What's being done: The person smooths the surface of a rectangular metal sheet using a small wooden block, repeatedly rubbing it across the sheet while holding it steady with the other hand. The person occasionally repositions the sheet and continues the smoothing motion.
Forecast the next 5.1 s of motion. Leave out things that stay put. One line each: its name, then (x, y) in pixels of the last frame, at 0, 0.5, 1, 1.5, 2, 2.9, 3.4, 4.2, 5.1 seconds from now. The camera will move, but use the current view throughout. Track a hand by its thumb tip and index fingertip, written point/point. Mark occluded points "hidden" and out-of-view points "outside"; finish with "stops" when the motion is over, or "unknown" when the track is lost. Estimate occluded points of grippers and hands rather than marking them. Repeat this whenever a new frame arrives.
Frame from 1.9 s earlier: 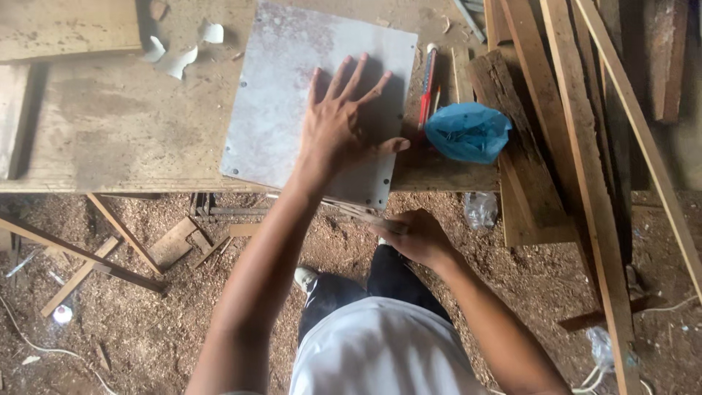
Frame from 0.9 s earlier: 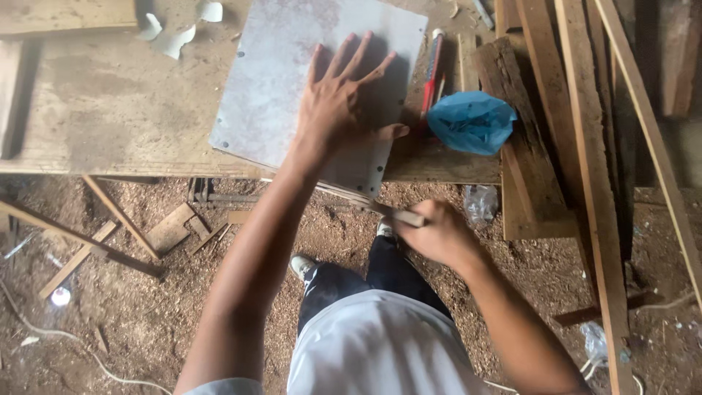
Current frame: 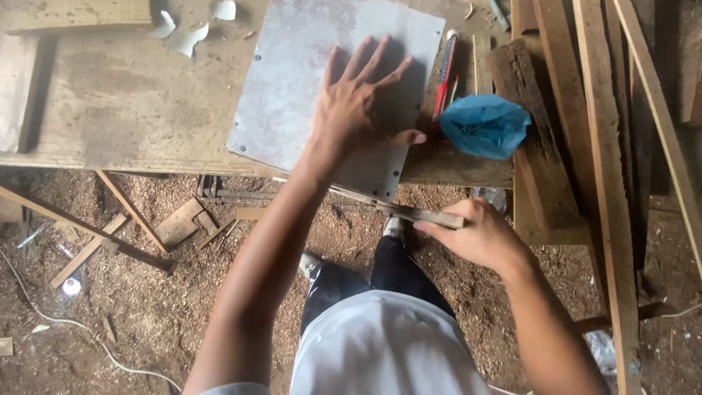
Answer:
wooden box with gray sheet top: (336, 89) (346, 84) (339, 89) (341, 90) (342, 88) (337, 87) (336, 87) (346, 88) (351, 91)
left hand: (422, 145)/(414, 56) (424, 146)/(415, 51) (411, 127)/(427, 46) (428, 149)/(415, 53) (426, 149)/(413, 56) (416, 140)/(417, 48) (415, 142)/(412, 57) (424, 140)/(414, 59) (427, 132)/(419, 54)
right hand: (416, 229)/(425, 233) (408, 225)/(418, 232) (428, 223)/(437, 230) (427, 237)/(435, 244) (420, 255)/(428, 264) (422, 239)/(435, 243) (416, 234)/(426, 240) (434, 236)/(447, 245) (397, 236)/(413, 234)

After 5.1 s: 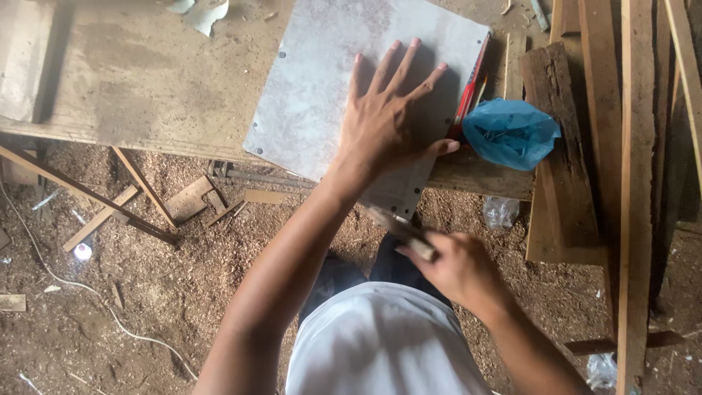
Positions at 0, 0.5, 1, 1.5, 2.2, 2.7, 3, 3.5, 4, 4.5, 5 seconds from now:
wooden box with gray sheet top: (367, 93) (364, 94) (358, 93) (370, 93) (359, 94) (362, 94) (349, 95) (357, 95) (363, 96) (358, 80) (360, 91)
hand saw with wooden handle: (381, 217) (388, 218) (373, 211) (382, 210) (400, 218) (391, 218) (384, 219) (378, 217) (394, 224) (402, 212) (395, 224)
left hand: (446, 143)/(444, 58) (452, 149)/(443, 61) (451, 156)/(441, 65) (455, 152)/(444, 61) (441, 138)/(454, 59) (448, 157)/(438, 69) (446, 142)/(438, 56) (453, 152)/(446, 61) (455, 151)/(445, 61) (452, 142)/(449, 54) (453, 153)/(444, 63)
right hand: (405, 247)/(421, 246) (411, 242)/(419, 239) (403, 235)/(405, 228) (408, 235)/(410, 229) (431, 252)/(438, 252) (429, 249)/(437, 249) (421, 249)/(429, 249) (413, 246)/(427, 250) (420, 258)/(424, 251) (430, 245)/(435, 244) (425, 254)/(440, 262)

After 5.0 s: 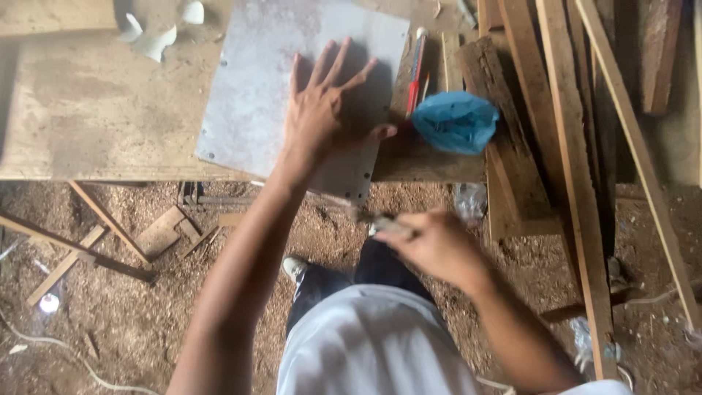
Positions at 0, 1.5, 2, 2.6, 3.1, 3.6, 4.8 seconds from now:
hand saw with wooden handle: (353, 212) (331, 198) (344, 201) (357, 205) (342, 206) (355, 212) (357, 209)
left hand: (395, 139)/(375, 59) (388, 133)/(375, 54) (375, 124)/(376, 52) (390, 135)/(376, 54) (389, 143)/(369, 64) (343, 111)/(349, 58) unknown
right hand: (383, 236)/(400, 242) (356, 221)/(369, 223) (378, 222)/(390, 230) (389, 228)/(402, 231) (380, 229)/(390, 232) (387, 228)/(402, 229) (394, 231)/(401, 208)

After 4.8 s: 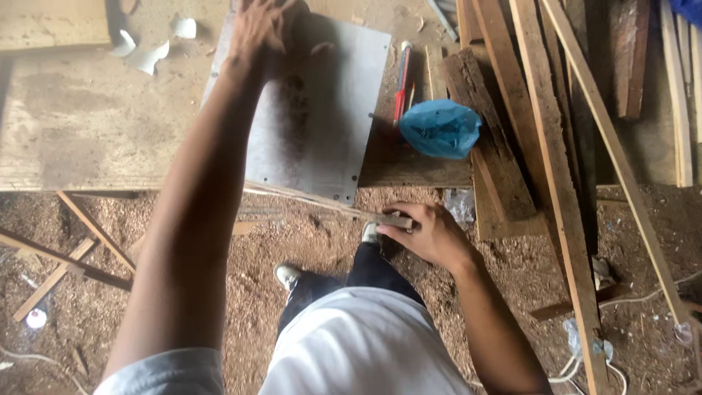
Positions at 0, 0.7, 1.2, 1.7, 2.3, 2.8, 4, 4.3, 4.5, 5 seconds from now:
wooden box with gray sheet top: hidden hidden (285, 98) (285, 93) (288, 95) (298, 108) (300, 108) (299, 106) (294, 107) (289, 104)
hand saw with wooden handle: (346, 210) (351, 197) (353, 196) (348, 194) (347, 194) (373, 184) (390, 175) (393, 175) (393, 178) (378, 194)
right hand: (382, 230)/(388, 208) (393, 209)/(409, 188) (395, 206)/(410, 187) (397, 206)/(402, 190) (392, 205)/(396, 193) (424, 182)/(429, 168) (441, 165)/(445, 146) (443, 165)/(446, 150) (445, 172)/(445, 157) (422, 207)/(424, 188)

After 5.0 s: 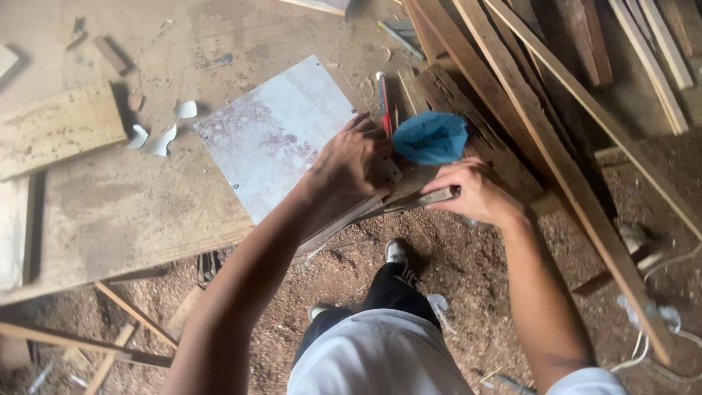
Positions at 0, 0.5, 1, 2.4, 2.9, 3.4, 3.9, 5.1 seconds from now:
wooden box with gray sheet top: (292, 150) (291, 147) (298, 143) (299, 147) (298, 146) (300, 144) (298, 144) (273, 169)
hand saw with wooden handle: (387, 208) (390, 209) (353, 236) (300, 251) (289, 265) (285, 281) (281, 312) (310, 314)
left hand: (384, 192)/(387, 153) (382, 176)/(385, 151) (383, 175)/(383, 140) (393, 172)/(383, 150) (393, 172)/(389, 144) (397, 171)/(386, 148) (398, 166)/(386, 140) (366, 194)/(373, 167)
right hand: (431, 210)/(427, 192) (403, 232)/(403, 221) (334, 285)/(328, 276) (260, 271)/(260, 271) (249, 291)/(266, 288) (221, 354)/(219, 365) (272, 350)/(280, 322) (311, 308)/(328, 307)

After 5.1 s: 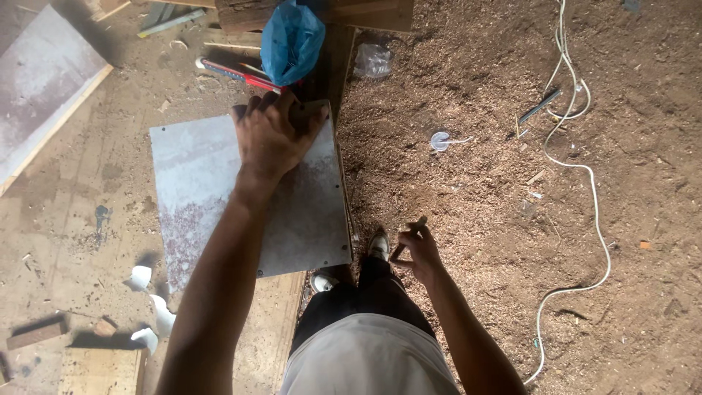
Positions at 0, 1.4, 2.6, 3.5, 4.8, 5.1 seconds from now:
wooden box with gray sheet top: (251, 195) (249, 197) (256, 204) (266, 182) stops
hand saw with wooden handle: (404, 241) (383, 177) (387, 155) (373, 210) (368, 206) (373, 232)
left hand: (322, 113)/(298, 92) (376, 191)/(362, 182) (338, 131)/(308, 94) (356, 90)/(324, 99) (352, 91)/(337, 88) (346, 86)/(335, 98)
right hand: (399, 237)/(405, 223) (403, 181)/(386, 187) (396, 211)/(388, 214) (381, 268)/(378, 267) (380, 240)/(374, 253) (382, 266)/(378, 279)

